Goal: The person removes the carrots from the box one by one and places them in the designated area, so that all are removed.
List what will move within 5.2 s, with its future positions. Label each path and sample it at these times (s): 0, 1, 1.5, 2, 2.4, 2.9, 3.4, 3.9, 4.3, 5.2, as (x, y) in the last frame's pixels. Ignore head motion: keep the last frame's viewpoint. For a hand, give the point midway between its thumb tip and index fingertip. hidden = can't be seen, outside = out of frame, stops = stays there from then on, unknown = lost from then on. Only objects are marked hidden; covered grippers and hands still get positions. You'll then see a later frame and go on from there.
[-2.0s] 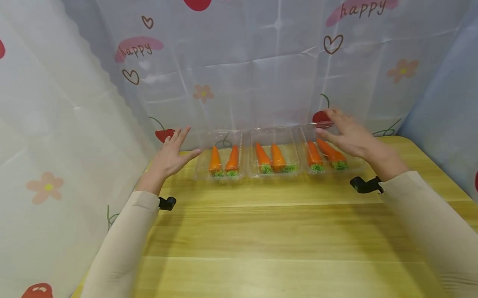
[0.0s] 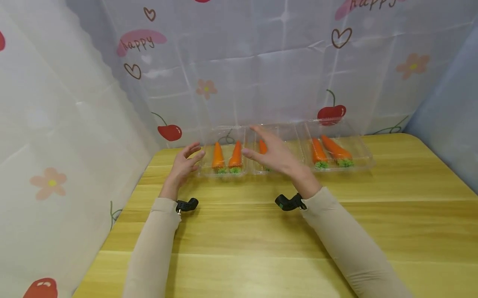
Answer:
clear plastic clamshell box: (225, 153) (225, 153) (219, 160) (215, 163) (211, 167) (208, 171) (207, 173) (205, 179) (202, 187) (197, 195)
dark orange toy carrot: (236, 156) (236, 156) (230, 159) (226, 162) (222, 165) (218, 169) (217, 172) (214, 176) (211, 182) (204, 190)
light orange toy carrot: (218, 156) (218, 156) (212, 164) (208, 169) (204, 174) (201, 179) (200, 183) (200, 191) (199, 200) (194, 209)
left hand: (204, 147) (204, 154) (201, 159) (197, 166) (196, 171) (195, 178) (188, 179) (175, 178) (167, 184) (163, 196)
right hand: (247, 138) (226, 170) (227, 176) (232, 176) (232, 174) (232, 173) (232, 174) (233, 176) (233, 180) (229, 182)

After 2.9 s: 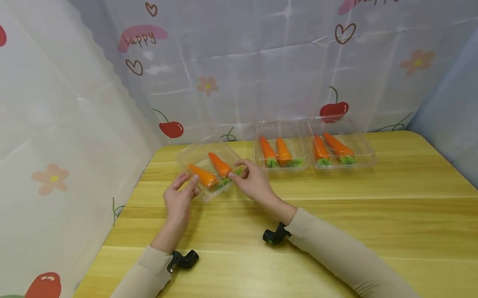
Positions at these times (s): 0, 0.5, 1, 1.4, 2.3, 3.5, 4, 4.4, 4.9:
clear plastic clamshell box: (210, 168) (209, 170) (207, 176) (204, 184) (199, 192) stops
dark orange toy carrot: (220, 166) (219, 169) (216, 173) (213, 179) (206, 187) stops
light orange toy carrot: (203, 175) (202, 180) (202, 188) (201, 197) (196, 206) (198, 204) stops
left hand: (197, 175) (190, 176) (177, 175) (169, 181) (165, 193) (163, 201) (161, 206) stops
right hand: (234, 170) (234, 171) (235, 173) (235, 177) (231, 179) (234, 193) (232, 209) (232, 215) (231, 215)

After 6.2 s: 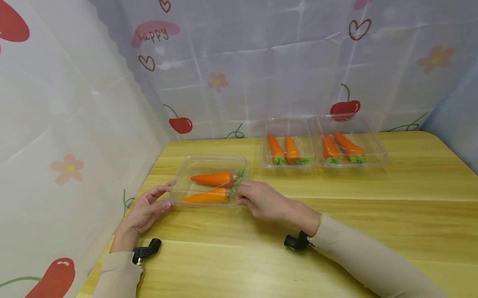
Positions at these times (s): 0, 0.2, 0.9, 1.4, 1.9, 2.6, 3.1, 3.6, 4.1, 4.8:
right hand: (240, 202) (240, 202) (241, 203) (240, 200) (239, 187) (238, 148) (240, 129) (243, 125) (247, 130) (245, 144)

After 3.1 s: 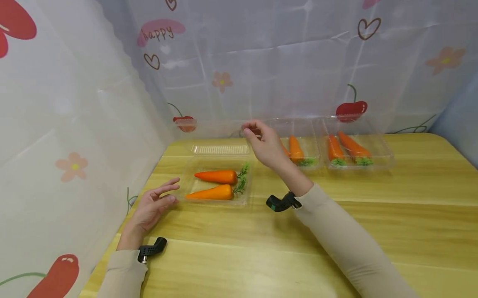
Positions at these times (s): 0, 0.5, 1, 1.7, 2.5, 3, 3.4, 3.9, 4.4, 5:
right hand: (244, 129) (248, 125) (251, 130) (249, 143) (247, 149) (234, 150) (221, 163) (219, 167) (220, 176) (220, 180)

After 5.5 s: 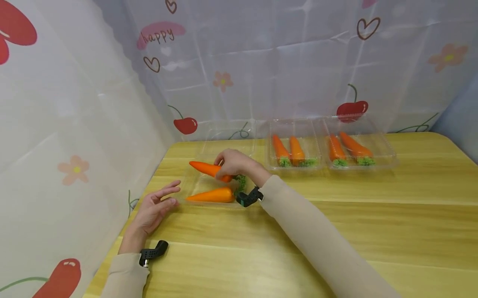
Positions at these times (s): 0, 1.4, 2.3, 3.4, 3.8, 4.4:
dark orange toy carrot: (213, 171) (231, 143) (281, 128) (347, 109) (369, 105) (391, 112)
right hand: (217, 172) (233, 146) (284, 133) (347, 112) (370, 107) (393, 111)

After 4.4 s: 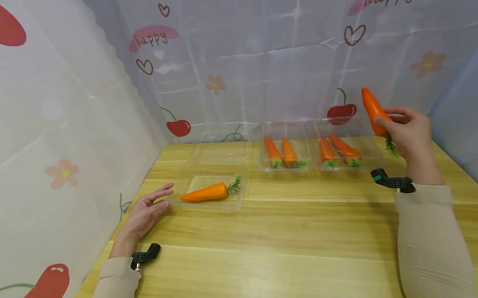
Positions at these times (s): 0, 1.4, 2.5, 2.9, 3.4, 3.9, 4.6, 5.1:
dark orange toy carrot: (376, 114) (383, 152) (387, 154) stops
right hand: (379, 114) (390, 149) (388, 132) (377, 119) (326, 120) (292, 128) (252, 150) (233, 161)

